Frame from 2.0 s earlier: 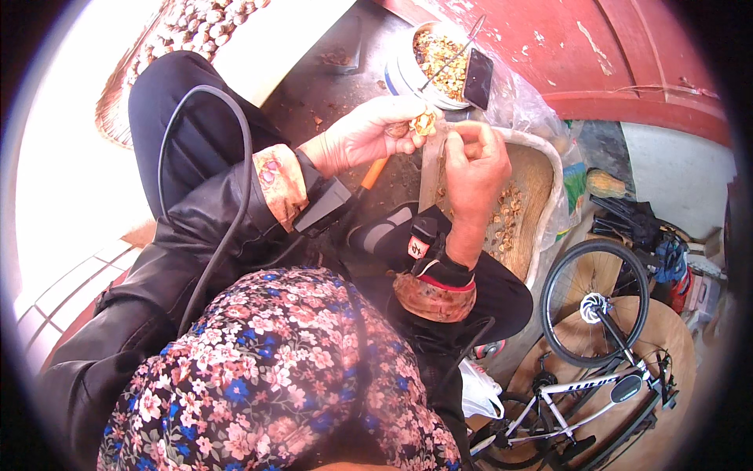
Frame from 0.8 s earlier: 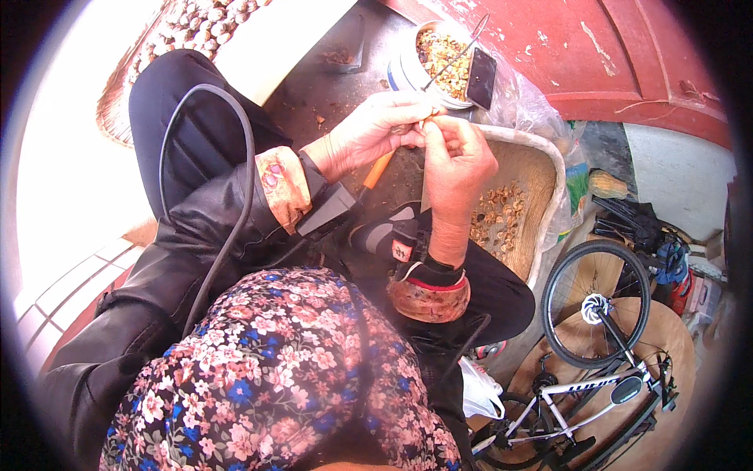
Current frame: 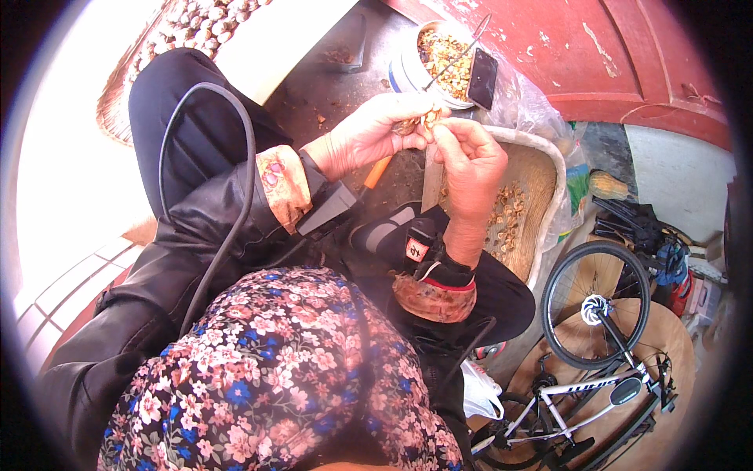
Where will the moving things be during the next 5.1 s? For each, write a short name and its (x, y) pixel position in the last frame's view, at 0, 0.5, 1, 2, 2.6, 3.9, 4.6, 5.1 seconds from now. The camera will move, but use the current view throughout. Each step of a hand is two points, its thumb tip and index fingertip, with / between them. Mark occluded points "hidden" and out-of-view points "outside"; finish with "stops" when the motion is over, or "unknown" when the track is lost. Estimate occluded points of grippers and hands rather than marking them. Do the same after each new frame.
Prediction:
cracked walnut: (424, 120) (409, 106) (409, 99) (424, 107) (426, 104) (421, 113) (403, 112) (410, 91)
left hand: (423, 103)/(440, 112) (402, 94)/(420, 101) (401, 84)/(421, 87) (420, 95)/(434, 94) (422, 96)/(437, 93) (419, 92)/(435, 98) (405, 99)/(411, 109) (401, 83)/(408, 94)
right hand: (439, 127)/(438, 124) (471, 77)/(472, 77) (437, 93)/(440, 84) (434, 112)/(437, 107) (435, 112)/(440, 110) (439, 104)/(442, 102) (480, 75)/(483, 79) (427, 79)/(430, 79)

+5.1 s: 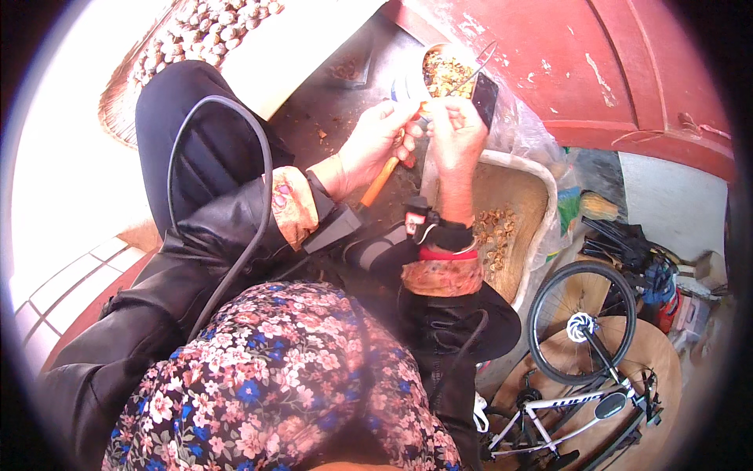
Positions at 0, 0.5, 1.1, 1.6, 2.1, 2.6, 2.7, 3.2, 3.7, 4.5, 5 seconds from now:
cracked walnut: (419, 115) (424, 123) (424, 126) (426, 130) (427, 131) (429, 126) (433, 125) (430, 124) (434, 132) stops
left hand: (411, 108)/(417, 119) (424, 114)/(423, 122) (422, 112)/(422, 121) (430, 115)/(428, 127) (424, 121)/(421, 126) (429, 112)/(436, 119) (431, 116)/(440, 120) (421, 113)/(433, 117) (428, 125)/(436, 128) stops
right hand: (435, 105)/(437, 105) (435, 117)/(434, 113) (439, 118)/(422, 123) (438, 120)/(428, 118) (437, 118)/(418, 120) (441, 118)/(424, 121) (448, 118)/(430, 121) (443, 128)/(446, 118) (436, 140)/(437, 132) stops

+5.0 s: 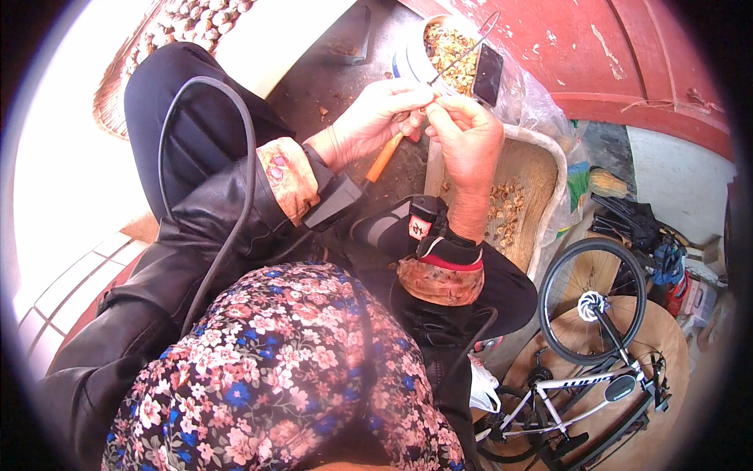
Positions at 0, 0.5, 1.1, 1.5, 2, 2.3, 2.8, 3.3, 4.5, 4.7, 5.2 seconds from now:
cracked walnut: (432, 98) (431, 97) (406, 110) (407, 102) (416, 104) (407, 119) (411, 123) (412, 119) (409, 121) (405, 120) (385, 105)
left hand: (423, 95)/(434, 97) (422, 96)/(433, 96) (413, 90)/(428, 98) (401, 89)/(418, 101) (412, 90)/(427, 97) (413, 83)/(442, 104) (416, 84)/(452, 96) (423, 94)/(439, 99) (424, 102)/(429, 109) (417, 99)/(423, 106) (380, 76)/(406, 89)
right hand: (435, 108)/(432, 104) (431, 103)/(430, 99) (457, 91)/(455, 87) (488, 73)/(483, 74) (418, 105)/(426, 88) (524, 142)/(533, 134) (429, 120)/(436, 107) (437, 121)/(445, 114) (426, 118)/(436, 109) (421, 117)/(427, 112) (469, 76)/(479, 70)

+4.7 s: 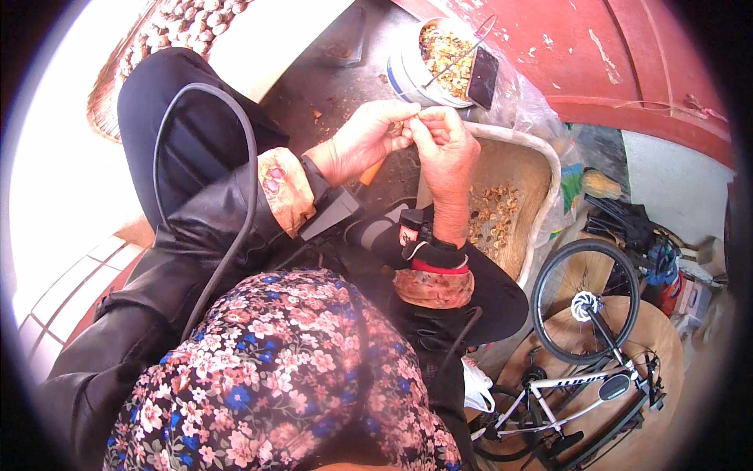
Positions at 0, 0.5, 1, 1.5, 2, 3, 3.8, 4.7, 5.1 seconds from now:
cracked walnut: (400, 126) (381, 110) (403, 104) (429, 107) (425, 109) (420, 113) (416, 113) (420, 108) (414, 108)
left hand: (413, 105)/(419, 111) (375, 81)/(401, 95) (396, 88)/(418, 90) (419, 103)/(430, 99) (418, 102)/(420, 103) (414, 104)/(417, 105) (412, 101)/(416, 102) (420, 95)/(423, 108) (415, 93)/(418, 108)
right hand: (417, 123)/(422, 118) (465, 81)/(474, 75) (398, 114)/(407, 91) (428, 120)/(441, 96) (422, 121)/(431, 97) (420, 128)/(427, 105) (420, 123)/(422, 101) (419, 116)/(426, 95) (417, 107)/(420, 92)

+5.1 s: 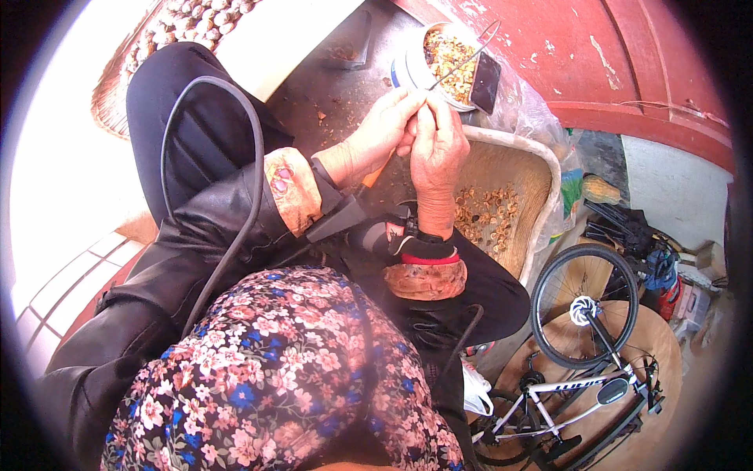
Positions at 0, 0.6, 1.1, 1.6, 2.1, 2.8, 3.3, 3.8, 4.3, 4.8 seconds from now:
right hand: (424, 109)/(428, 94) (428, 112)/(427, 96) (451, 112)/(445, 99) (438, 119)/(442, 103) (442, 119)/(450, 107) (441, 115)/(448, 107) (431, 117)/(437, 112) (432, 122)/(437, 116) (435, 128)/(438, 121) (425, 126)/(433, 121)

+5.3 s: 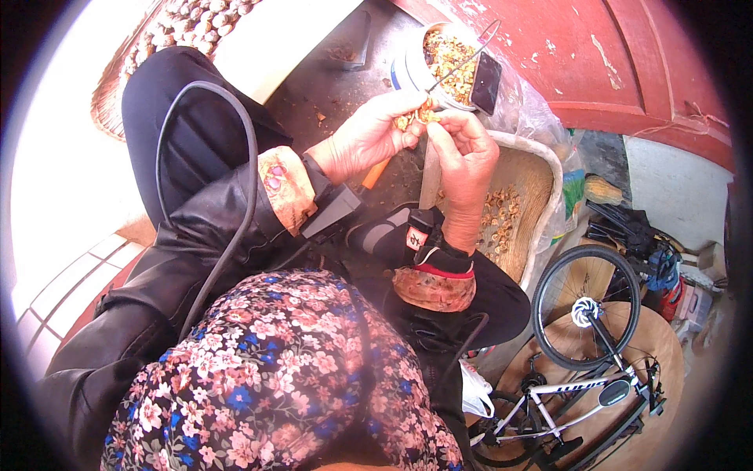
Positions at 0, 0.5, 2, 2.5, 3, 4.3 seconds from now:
cracked walnut: (413, 118) (403, 111) (423, 128) (423, 130) (408, 127) (400, 120)
left hand: (416, 97)/(429, 103) (403, 95)/(415, 105) (424, 106)/(441, 115) (426, 107)/(439, 116) (417, 98)/(441, 116) (406, 87)/(437, 101)
right hand: (430, 125)/(435, 118) (483, 86)/(484, 85) (445, 133)/(453, 116) (441, 130)/(445, 115) (462, 139)/(469, 124) (404, 132)/(407, 118)

